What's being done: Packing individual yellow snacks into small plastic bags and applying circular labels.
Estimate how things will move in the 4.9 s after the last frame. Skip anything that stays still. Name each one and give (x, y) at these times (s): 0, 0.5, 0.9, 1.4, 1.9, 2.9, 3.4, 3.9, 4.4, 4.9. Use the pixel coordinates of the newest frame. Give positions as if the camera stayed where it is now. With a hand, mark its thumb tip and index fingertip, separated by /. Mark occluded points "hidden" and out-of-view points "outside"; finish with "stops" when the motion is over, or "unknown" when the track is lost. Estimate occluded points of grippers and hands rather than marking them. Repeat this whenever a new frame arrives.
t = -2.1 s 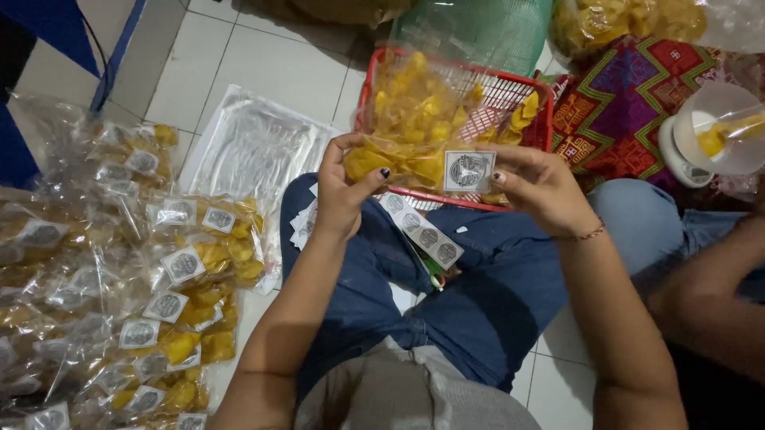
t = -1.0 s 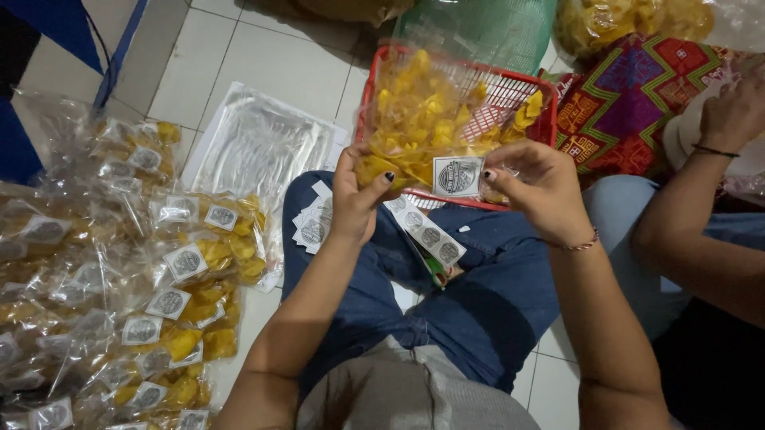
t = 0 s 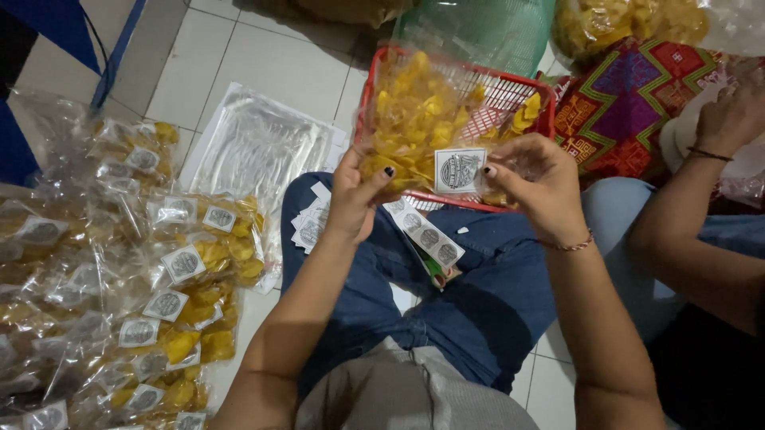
left hand: (388, 168)/(379, 143) (400, 176)/(381, 146) (403, 181)/(383, 151) (408, 195)/(381, 150) (412, 193)/(383, 149) (411, 196)/(384, 150) (407, 188)/(377, 151) (407, 181)/(368, 142) (408, 172)/(363, 136) (398, 178)/(362, 120)
right hand: (484, 171)/(493, 152) (490, 168)/(497, 152) (483, 178)/(495, 150) (480, 180)/(498, 146) (479, 180)/(495, 147) (488, 165)/(501, 149) (473, 172)/(487, 150) (466, 178)/(480, 153) (466, 169)/(477, 145) (466, 177)/(480, 143)

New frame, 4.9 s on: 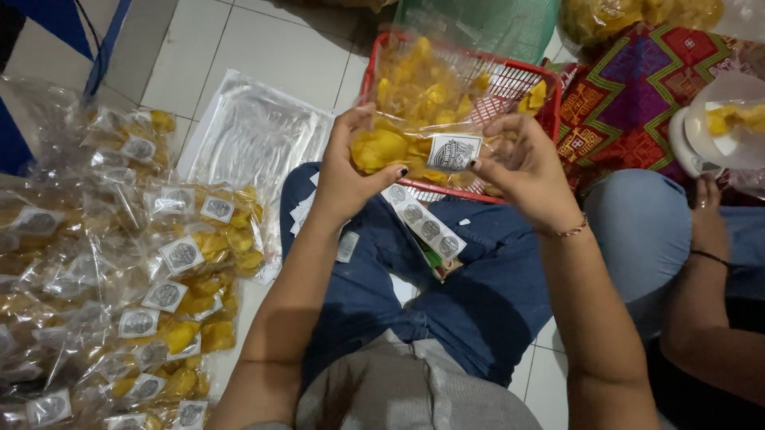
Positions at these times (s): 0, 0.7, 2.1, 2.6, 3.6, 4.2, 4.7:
labeled clear bag of yellow chips: (430, 150) (428, 145) (360, 161) (297, 165) (332, 181) (426, 203) (461, 213)
small white logo label: hidden (399, 273) (399, 273) (389, 250) (369, 205) hidden hidden
left hand: (402, 169)/(365, 108) (401, 164)/(368, 106) (351, 185)/(334, 135) (286, 192)/(261, 141) (325, 203)/(297, 164) (379, 210)/(362, 169) (444, 213)/(444, 196)
right hand: (472, 169)/(487, 133) (469, 150)/(485, 124) (456, 247)/(454, 220) (396, 261)/(394, 256) (371, 216)/(383, 158) (483, 196)/(474, 188) (507, 203)/(495, 200)

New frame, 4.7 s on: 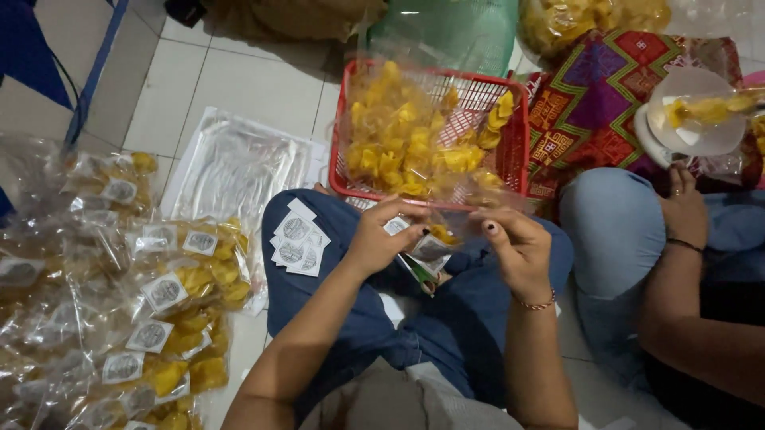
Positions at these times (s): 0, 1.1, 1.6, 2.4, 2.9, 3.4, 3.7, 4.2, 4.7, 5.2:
labeled clear bag of yellow chips: (442, 233) (457, 236) (454, 249) (444, 241) (435, 246) (425, 244) (422, 241) (442, 250) (441, 256) (438, 240)
left hand: (426, 233)/(425, 216) (435, 263)/(436, 207) (429, 273)/(433, 241) (458, 255)/(447, 208) (418, 235)/(423, 226) (411, 228)/(423, 227) (403, 238)/(385, 215) (450, 230)/(452, 226) (456, 227)/(445, 227) (435, 213)/(435, 211)
right hand: (484, 221)/(474, 218) (496, 198)/(486, 203) (511, 185)/(505, 188) (449, 216)/(450, 212) (461, 234)/(486, 204) (457, 235)/(454, 228) (458, 231)/(458, 222) (454, 238)/(453, 231) (449, 241)/(446, 235) (452, 230)/(450, 229)

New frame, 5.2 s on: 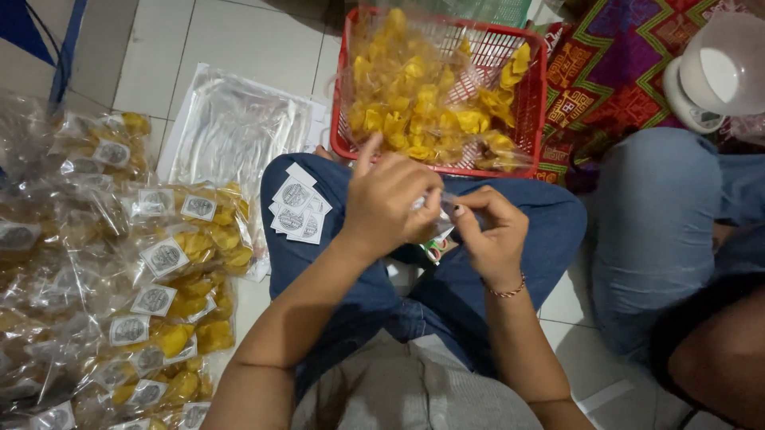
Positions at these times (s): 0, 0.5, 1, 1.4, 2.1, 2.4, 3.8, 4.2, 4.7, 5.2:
labeled clear bag of yellow chips: (440, 217) (435, 232) (431, 232) (426, 216) (424, 207) (431, 205) (433, 184) (434, 193) (444, 219) (444, 202)
left hand: (437, 187)/(436, 185) (445, 210)/(442, 205) (435, 208)/(431, 207) (416, 179)/(417, 184) (362, 165)/(366, 167) (284, 151)/(290, 153) (417, 196)/(421, 184) (422, 193)/(424, 177) (411, 176)/(431, 173) (421, 169)/(439, 198)
right hand: (455, 207)/(452, 205) (448, 217)/(445, 206) (439, 221)/(437, 217) (461, 200)/(456, 200) (468, 187)/(465, 189) (468, 185)/(468, 184) (513, 166)/(494, 127) (465, 186)/(467, 174) (496, 188)/(490, 176) (522, 182)/(506, 198)

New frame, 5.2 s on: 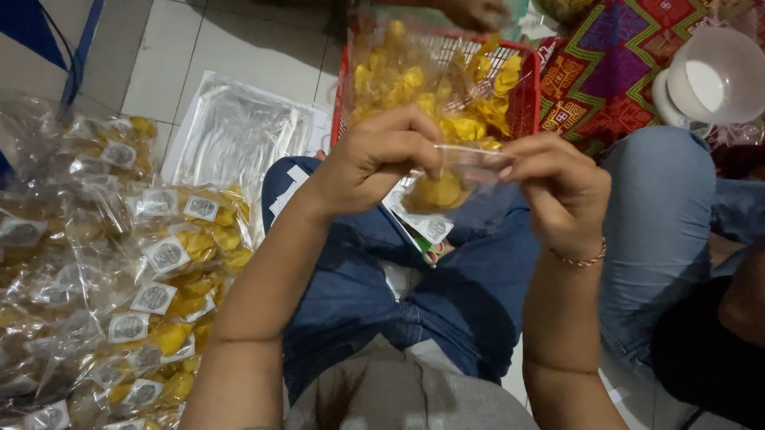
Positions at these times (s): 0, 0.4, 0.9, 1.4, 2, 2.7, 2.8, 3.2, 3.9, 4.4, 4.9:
labeled clear bag of yellow chips: (447, 184) (445, 175) (446, 169) (447, 168) (438, 174) (435, 171) (437, 176) (436, 180) (436, 188) (425, 214) (461, 180)
left hand: (426, 151)/(443, 176) (422, 143)/(443, 177) (429, 216)/(432, 89) (433, 176)/(445, 130) (422, 174)/(436, 129) (418, 176)/(430, 130) (420, 178)/(435, 130) (413, 184)/(431, 138) (407, 211)/(424, 150) (398, 216)/(415, 175) (440, 203)/(455, 163)
right hand: (520, 168)/(504, 182) (494, 172)/(503, 165) (497, 171)/(506, 152) (498, 154)/(539, 114) (459, 187)/(464, 180) (469, 212)/(458, 154) (450, 201)/(456, 169) (455, 190)/(460, 186) (457, 188)/(451, 185) (449, 208)/(440, 204) (445, 209)/(474, 171)

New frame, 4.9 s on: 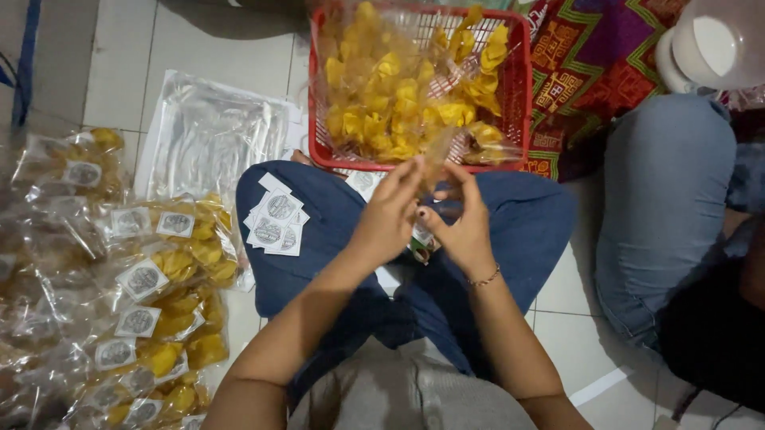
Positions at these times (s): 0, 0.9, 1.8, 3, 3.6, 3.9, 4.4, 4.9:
labeled clear bag of yellow chips: (433, 177) (495, 124) (490, 121) (500, 127) (481, 132) (468, 135) (457, 134) (457, 134)
unlabeled clear bag of yellow chips: (448, 113) (459, 105) (458, 110) (455, 101) (438, 101) (430, 104) (430, 104) (426, 97)
left hand: (413, 203)/(423, 161) (464, 93)/(472, 87) (463, 57)/(469, 52) (439, 118)/(441, 120) (399, 121)/(399, 119) (278, 168)/(281, 152) (255, 186)/(248, 169) (272, 192)/(272, 176)
right hand: (416, 210)/(447, 165) (529, 117)/(524, 99) (504, 109)/(501, 106) (528, 133)/(535, 109) (492, 120)/(502, 75) (475, 132)/(480, 111) (435, 179)/(435, 160) (422, 125)/(422, 102)

